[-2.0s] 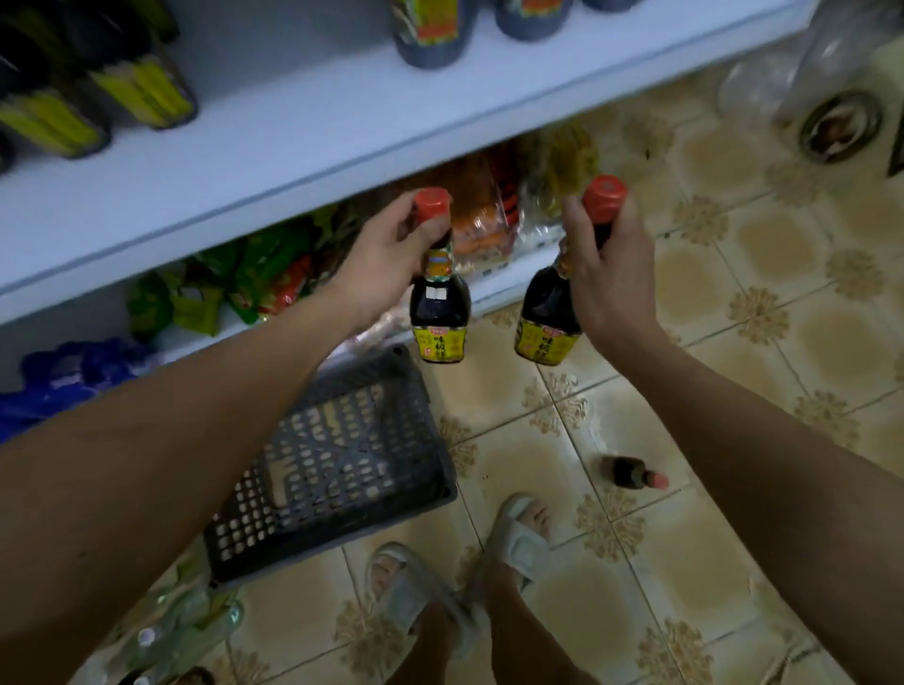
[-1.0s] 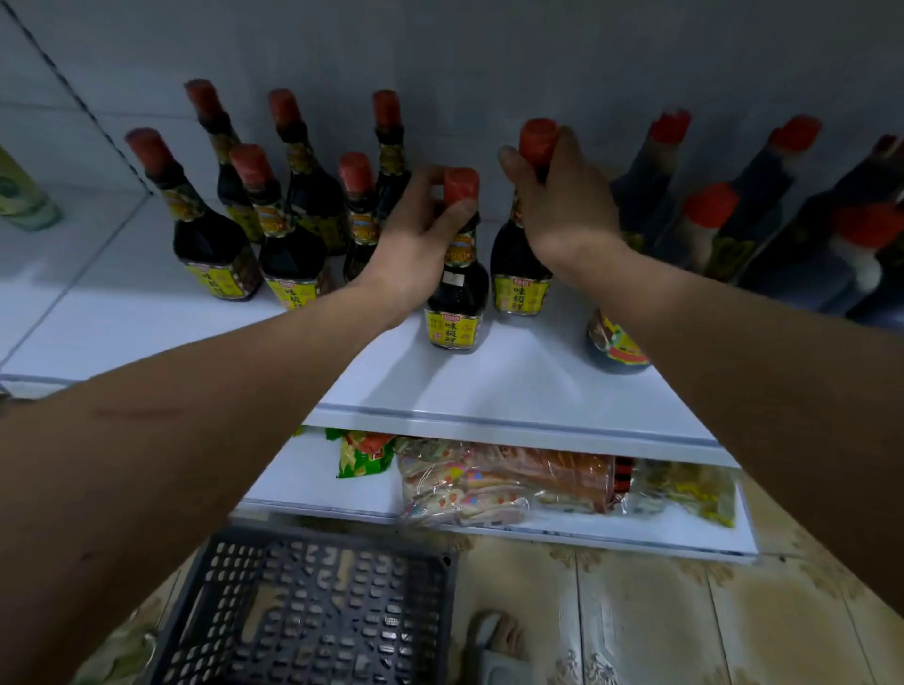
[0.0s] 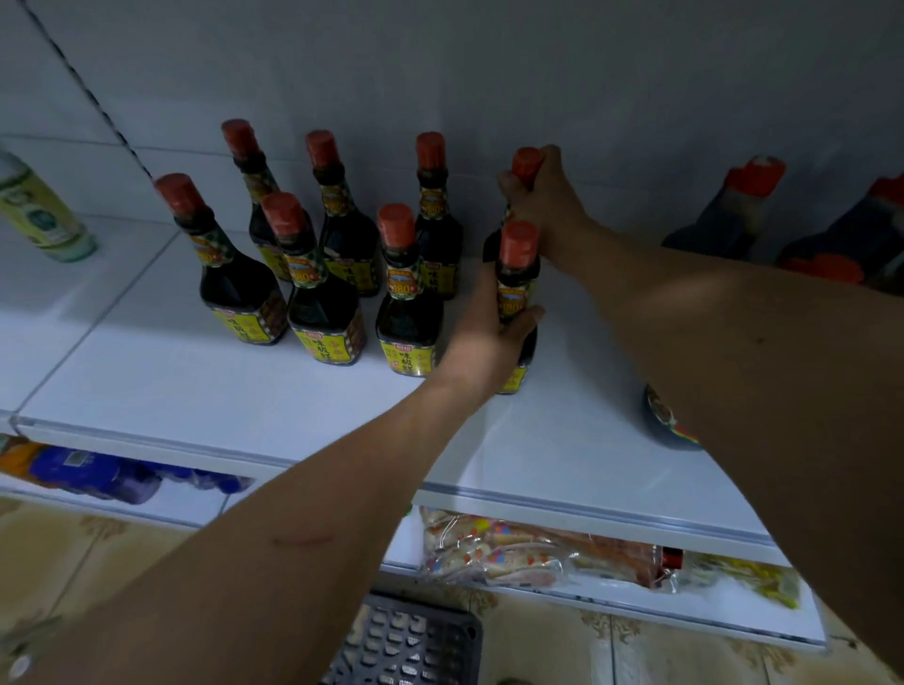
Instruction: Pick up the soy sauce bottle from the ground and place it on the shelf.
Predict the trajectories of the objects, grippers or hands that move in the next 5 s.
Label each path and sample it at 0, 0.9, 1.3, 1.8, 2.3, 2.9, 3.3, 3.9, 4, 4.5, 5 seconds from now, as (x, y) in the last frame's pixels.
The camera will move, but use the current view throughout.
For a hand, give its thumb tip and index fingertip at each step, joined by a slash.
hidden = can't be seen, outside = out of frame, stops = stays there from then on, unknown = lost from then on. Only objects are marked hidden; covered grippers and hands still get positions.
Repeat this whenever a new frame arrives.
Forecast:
soy sauce bottle with red cap and yellow label: outside outside outside outside outside outside outside outside outside outside (223, 623)
left hand: (539, 306)/(512, 251) (521, 366)/(484, 300) (480, 612)/(490, 575) outside outside outside outside outside outside unknown
right hand: (505, 172)/(522, 165) (580, 293)/(570, 302) (543, 570)/(517, 570) outside outside outside outside outside outside unknown

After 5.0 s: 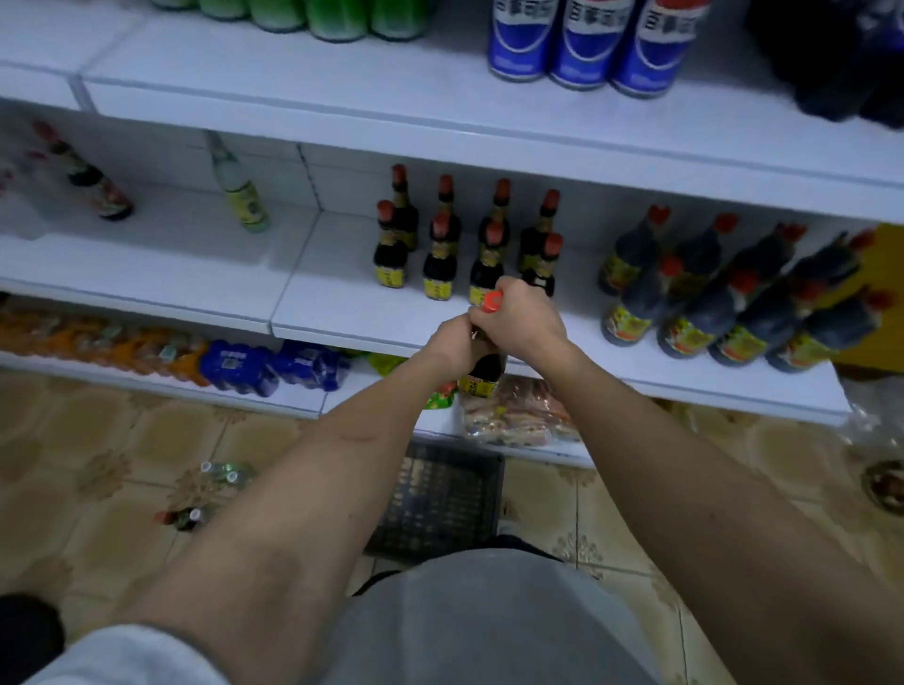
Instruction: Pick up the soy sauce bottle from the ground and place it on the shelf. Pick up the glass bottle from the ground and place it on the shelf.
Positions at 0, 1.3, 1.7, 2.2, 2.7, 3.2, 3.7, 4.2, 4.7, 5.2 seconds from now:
soy sauce bottle with red cap and yellow label: (484, 353) (380, 283) stops
left hand: (495, 341)/(488, 335) (378, 279)/(372, 269) (355, 328)/(341, 319) (261, 434)/(253, 423) (113, 548)/(110, 520) outside outside outside (27, 334)/(63, 330) (8, 367)/(44, 360)
right hand: (475, 310)/(497, 312) (363, 259)/(374, 257) (380, 325)/(393, 326) (266, 435)/(302, 417) (109, 549)/(175, 492) outside outside outside/(10, 382) (46, 348)/(103, 358) (16, 413)/(70, 424)

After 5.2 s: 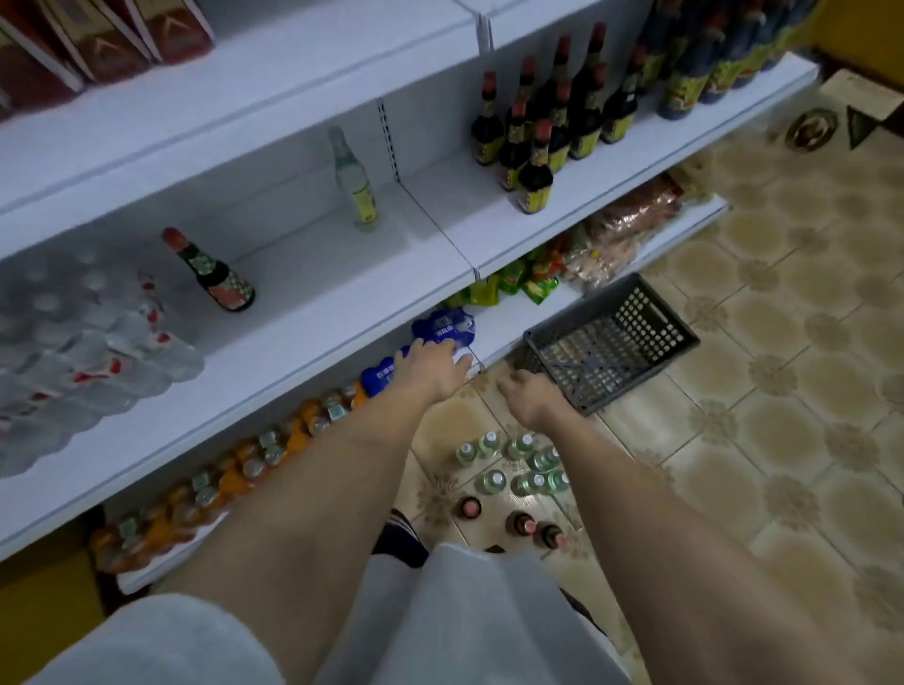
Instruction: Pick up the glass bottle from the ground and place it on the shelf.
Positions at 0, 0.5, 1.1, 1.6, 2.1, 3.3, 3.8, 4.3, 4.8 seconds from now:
clear glass bottle with white cap: (465, 453) (465, 453) (464, 449) (461, 439) (464, 382) (372, 226) (366, 225) (350, 223) (313, 208)
clear glass bottle with white cap: (489, 443) (489, 443) (484, 437) (490, 433) (502, 381) (426, 197) (411, 204) (414, 201) (400, 174)
left hand: (466, 355)/(452, 354) (457, 411)/(452, 408) (466, 456)/(470, 441) (464, 437)/(465, 430) (470, 369)/(461, 362) (376, 185)/(368, 177) (373, 201)/(358, 188) (367, 228)/(340, 203) (334, 209)/(295, 180)
right hand: (503, 379)/(514, 376) (487, 435)/(500, 437) (482, 442)/(491, 430) (487, 429)/(487, 426) (507, 356)/(512, 368) (405, 149)/(424, 153) (389, 159)/(407, 164) (395, 212)/(413, 183) (386, 188)/(399, 159)

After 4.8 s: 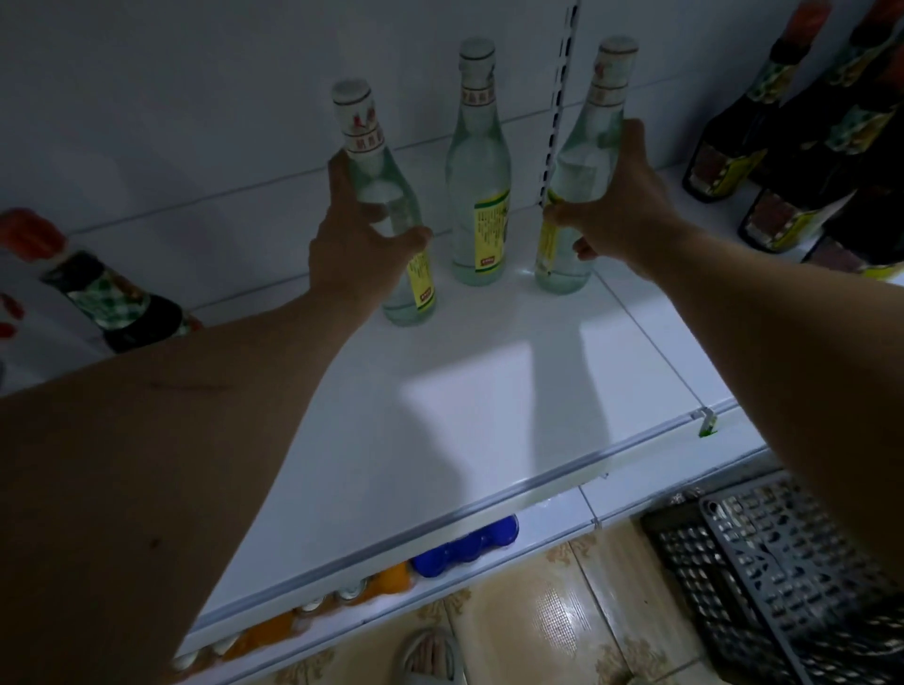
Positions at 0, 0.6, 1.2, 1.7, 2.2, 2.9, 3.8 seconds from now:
clear glass bottle with white cap: (387, 223) (383, 205) (418, 276) stops
clear glass bottle with white cap: (581, 184) (571, 162) (548, 201) stops
clear glass bottle with white cap: outside outside outside outside outside outside (720, 665)
left hand: (432, 230)/(361, 154) (423, 235)/(337, 164) (675, 492)/(676, 479) outside/(668, 684) outside outside (757, 675)/(785, 661)
right hand: (548, 206)/(595, 147) (540, 194)/(606, 142) (731, 411)/(712, 409) outside outside outside outside/(728, 645)

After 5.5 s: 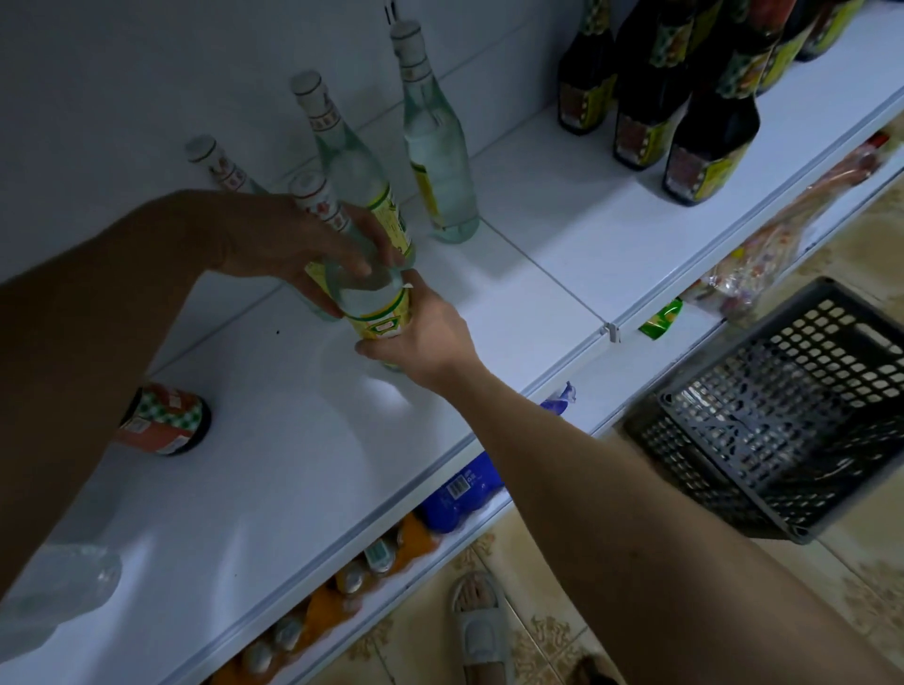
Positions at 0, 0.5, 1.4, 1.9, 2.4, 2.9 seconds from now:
clear glass bottle with white cap: (362, 280) (402, 318) stops
clear glass bottle with white cap: (672, 579) (672, 579) (672, 579) (681, 579) (688, 557) (680, 406)
clear glass bottle with white cap: (744, 609) (744, 609) (744, 609) (739, 607) (813, 602) (890, 420)
right hand: (359, 344)/(388, 280) (386, 363)/(441, 286) (755, 637)/(772, 639) (747, 609)/(755, 595) (818, 578)/(832, 587) (896, 354)/outside

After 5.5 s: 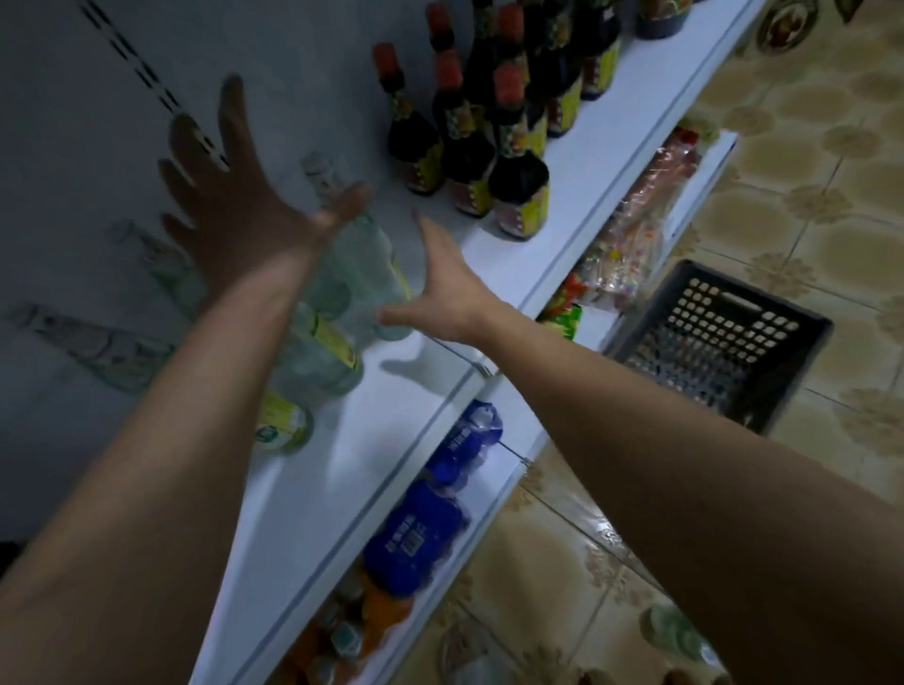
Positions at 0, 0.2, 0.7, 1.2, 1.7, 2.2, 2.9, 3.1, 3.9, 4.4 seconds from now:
clear glass bottle with white cap: (366, 261) (361, 271) (349, 264) (351, 285) (369, 322) stops
clear glass bottle with white cap: (678, 631) (678, 631) (678, 631) (678, 631) (678, 631) (682, 634) (671, 628) (626, 615) (360, 423) (288, 409)
left hand: (365, 175)/(217, 76) (354, 148)/(223, 53) (321, 203)/(281, 174) (331, 194)/(277, 142) (641, 525)/(653, 513) (663, 649)/(665, 609) outside/(681, 600) (661, 642)/(643, 596) (370, 458)/(349, 395) (293, 430)/(253, 376)
right hand: (382, 313)/(423, 219) (347, 313)/(391, 227) (361, 313)/(374, 259) (367, 330)/(394, 265) (708, 505)/(701, 506) (683, 647)/(702, 626) (668, 628)/(687, 630) (621, 610)/(644, 612) (350, 522)/(367, 445) (292, 490)/(308, 427)

